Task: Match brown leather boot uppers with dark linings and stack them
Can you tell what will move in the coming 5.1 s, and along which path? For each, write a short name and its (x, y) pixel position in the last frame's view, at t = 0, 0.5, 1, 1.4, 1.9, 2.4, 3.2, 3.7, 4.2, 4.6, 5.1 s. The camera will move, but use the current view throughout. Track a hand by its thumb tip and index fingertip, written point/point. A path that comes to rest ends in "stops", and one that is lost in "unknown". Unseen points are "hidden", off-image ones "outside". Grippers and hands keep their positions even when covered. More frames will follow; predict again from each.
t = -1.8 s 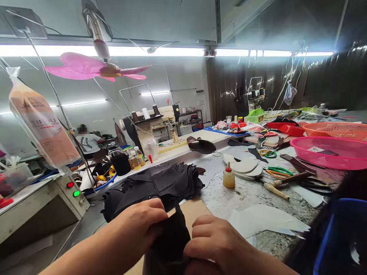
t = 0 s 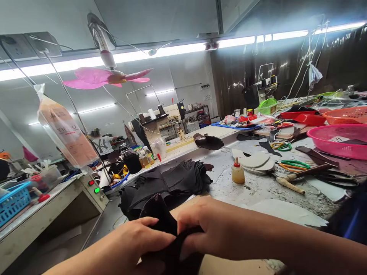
brown leather boot upper with dark lining: (171, 241) (169, 242) (183, 245) (207, 230) (222, 221) (222, 237) (220, 244) (216, 241) (217, 239) (210, 234) (210, 222)
left hand: (164, 263)/(179, 271) (160, 257)/(162, 265) (180, 240)/(184, 243) (213, 210)/(218, 208) (205, 230)/(218, 216) (197, 242)/(213, 240) (200, 242)/(211, 249) (194, 228)/(202, 225) (192, 231)/(200, 228) (193, 225)/(198, 222) (198, 214)/(195, 201)
right hand: (181, 255)/(174, 252) (180, 259)/(172, 252) (191, 271)/(200, 258) (221, 241)/(240, 239) (231, 220)/(225, 216) (235, 245)/(241, 248) (225, 240)/(222, 248) (207, 227)/(207, 229) (205, 229)/(203, 235) (201, 225)/(203, 228) (195, 202)/(213, 204)

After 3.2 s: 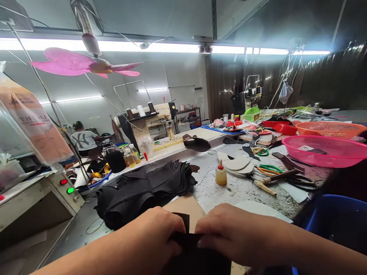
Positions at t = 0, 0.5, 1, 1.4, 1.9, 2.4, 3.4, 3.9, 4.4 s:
brown leather boot upper with dark lining: (194, 254) (190, 250) (191, 248) (185, 243) (186, 230) (184, 246) (179, 247) (166, 249) (145, 247)
left hand: (173, 253)/(184, 259) (169, 237)/(179, 232) (166, 240)/(176, 236) (168, 233)/(174, 229) (173, 222)/(173, 207) unknown
right hand: (199, 249)/(195, 257) (183, 235)/(183, 237) (180, 237)/(177, 244) (176, 233)/(179, 236) (172, 209)/(190, 211) (181, 240)/(184, 240) (174, 254)/(190, 250) (185, 250)/(190, 250) (170, 233)/(176, 232)

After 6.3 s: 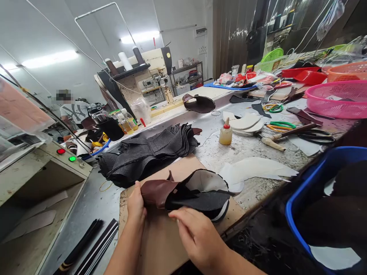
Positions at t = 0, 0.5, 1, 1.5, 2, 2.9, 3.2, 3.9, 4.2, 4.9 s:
brown leather boot upper with dark lining: (186, 195) (184, 198) (188, 202) (192, 201) (192, 202) (186, 200) (190, 198) (193, 177) (196, 181) (180, 198)
left hand: (140, 181)/(144, 184) (142, 180)/(147, 183) (171, 216)/(159, 191) (150, 205)/(151, 200) (152, 209)/(152, 200) (159, 196)/(160, 181) (150, 182)/(157, 177) (170, 170)/(177, 163) (172, 174)/(178, 173) (169, 175)/(175, 172)
right hand: (182, 224)/(168, 217) (170, 222)/(160, 216) (169, 215)/(161, 215) (154, 215)/(148, 192) (149, 225)/(138, 215) (183, 194)/(188, 192) (178, 187)/(182, 190) (182, 167)/(181, 168) (183, 166)/(184, 161) (202, 191)/(190, 182)

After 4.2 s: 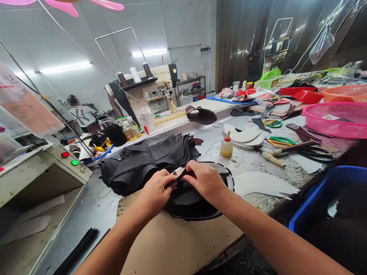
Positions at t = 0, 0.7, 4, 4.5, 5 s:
brown leather boot upper with dark lining: (198, 192) (182, 209) outside outside outside
right hand: (186, 177)/(187, 172) (204, 203)/(192, 193) outside (167, 254)/(173, 254) (168, 255)/(173, 260)

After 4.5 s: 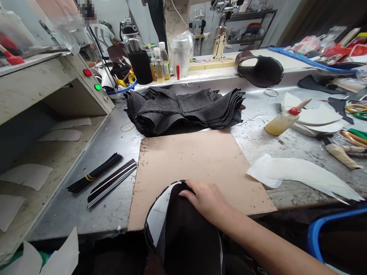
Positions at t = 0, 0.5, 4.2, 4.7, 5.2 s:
brown leather boot upper with dark lining: (183, 229) (181, 231) (314, 10) stops
brown leather boot upper with white backing: hidden hidden outside outside (186, 172)
right hand: (183, 192)/(187, 194) (183, 193)/(186, 197) outside outside (276, 165)/(272, 165)

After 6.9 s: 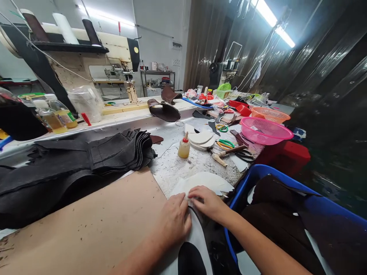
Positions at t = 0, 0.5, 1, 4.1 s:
brown leather boot upper with white backing: (196, 248) (179, 247) (194, 229) outside
white rounded toe stiffener: (183, 189) (188, 187) (200, 184) (112, 255)
left hand: (185, 214)/(189, 204) (180, 192)/(178, 211) (193, 180)/(194, 183) (100, 247)/(106, 229)
right hand: (196, 196)/(190, 195) (195, 172)/(194, 172) (192, 166)/(197, 172) (117, 249)/(112, 262)

